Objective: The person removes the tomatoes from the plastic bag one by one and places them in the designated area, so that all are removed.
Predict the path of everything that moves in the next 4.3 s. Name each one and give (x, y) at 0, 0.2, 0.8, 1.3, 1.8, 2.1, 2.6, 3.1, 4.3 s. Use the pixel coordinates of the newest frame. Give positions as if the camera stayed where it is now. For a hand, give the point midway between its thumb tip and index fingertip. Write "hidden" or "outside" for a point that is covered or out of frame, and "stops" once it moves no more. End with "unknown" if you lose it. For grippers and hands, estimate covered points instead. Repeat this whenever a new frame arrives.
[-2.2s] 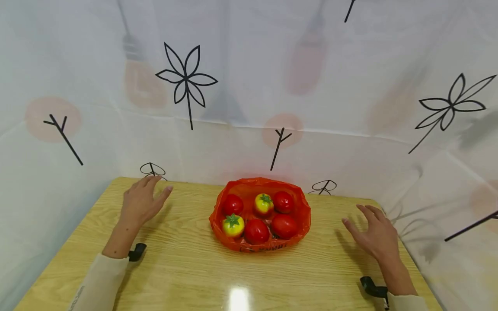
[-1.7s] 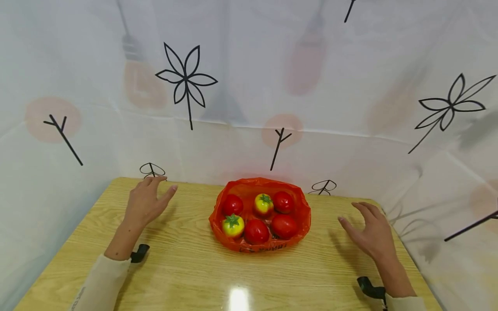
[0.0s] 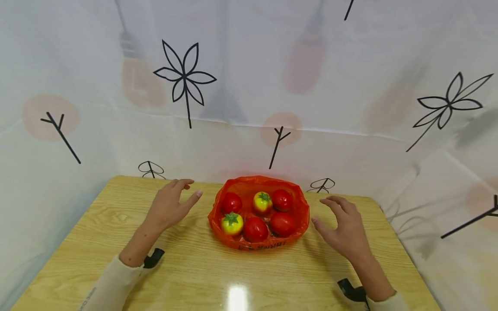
red oval tomato: (283, 225) (283, 225) (283, 225) (283, 225) (283, 225) (283, 225) (281, 223) (280, 222) (285, 211)
left hand: (203, 188) (206, 188) (218, 191) (225, 192) stops
right hand: (325, 213) (319, 213) (307, 214) (296, 215) (289, 216) (284, 219) (282, 221) (282, 225) (288, 212)

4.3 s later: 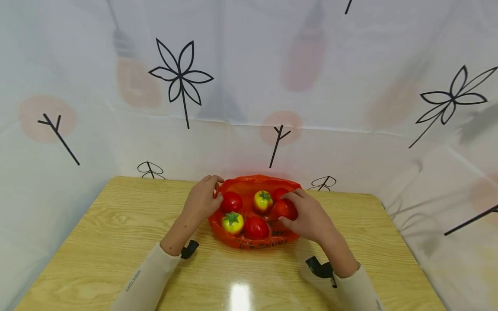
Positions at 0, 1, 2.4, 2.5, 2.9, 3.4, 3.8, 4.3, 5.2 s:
red oval tomato: (285, 211) (301, 200) (322, 194) (322, 194) (323, 197) (321, 200) (320, 202) stops
right hand: (288, 211) (305, 200) (327, 193) (327, 193) (327, 196) (324, 198) stops

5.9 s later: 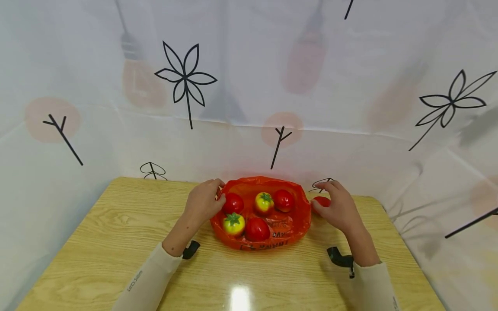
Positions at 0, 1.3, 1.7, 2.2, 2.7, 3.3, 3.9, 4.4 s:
right hand: (322, 196) (293, 205) (285, 209) (277, 215) (269, 221) (260, 228) stops

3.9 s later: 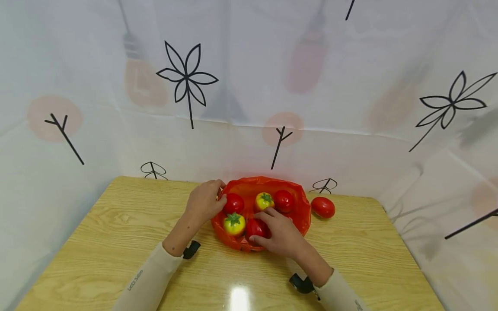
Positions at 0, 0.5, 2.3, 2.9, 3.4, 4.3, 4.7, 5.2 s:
red oval tomato: (258, 230) (258, 231) (273, 216) (283, 209) (291, 205) (311, 198) (318, 196) (329, 195)
right hand: (258, 230) (259, 231) (275, 217) (285, 211) (294, 206) (316, 199) (323, 195) (335, 194)

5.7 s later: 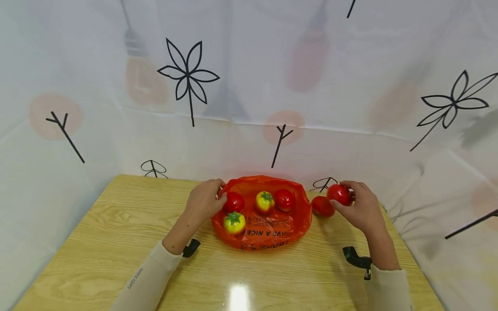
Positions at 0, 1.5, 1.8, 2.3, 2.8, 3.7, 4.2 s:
red oval tomato: (338, 196) (347, 206) stops
right hand: (345, 194) (353, 206) (352, 208) (352, 209) (353, 204) (337, 195) (324, 195)

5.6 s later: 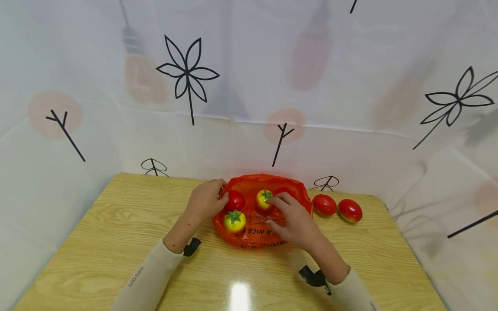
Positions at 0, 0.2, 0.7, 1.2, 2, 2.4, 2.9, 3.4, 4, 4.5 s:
yellow tomato with green stem: (235, 222) (235, 222) (235, 222) (235, 222) (234, 222) (236, 224) (239, 224) (245, 222) (253, 218) (265, 218)
right hand: (273, 215) (269, 217) (257, 219) (247, 221) (236, 226) (237, 228) (240, 226) (246, 225) (254, 222) (265, 221)

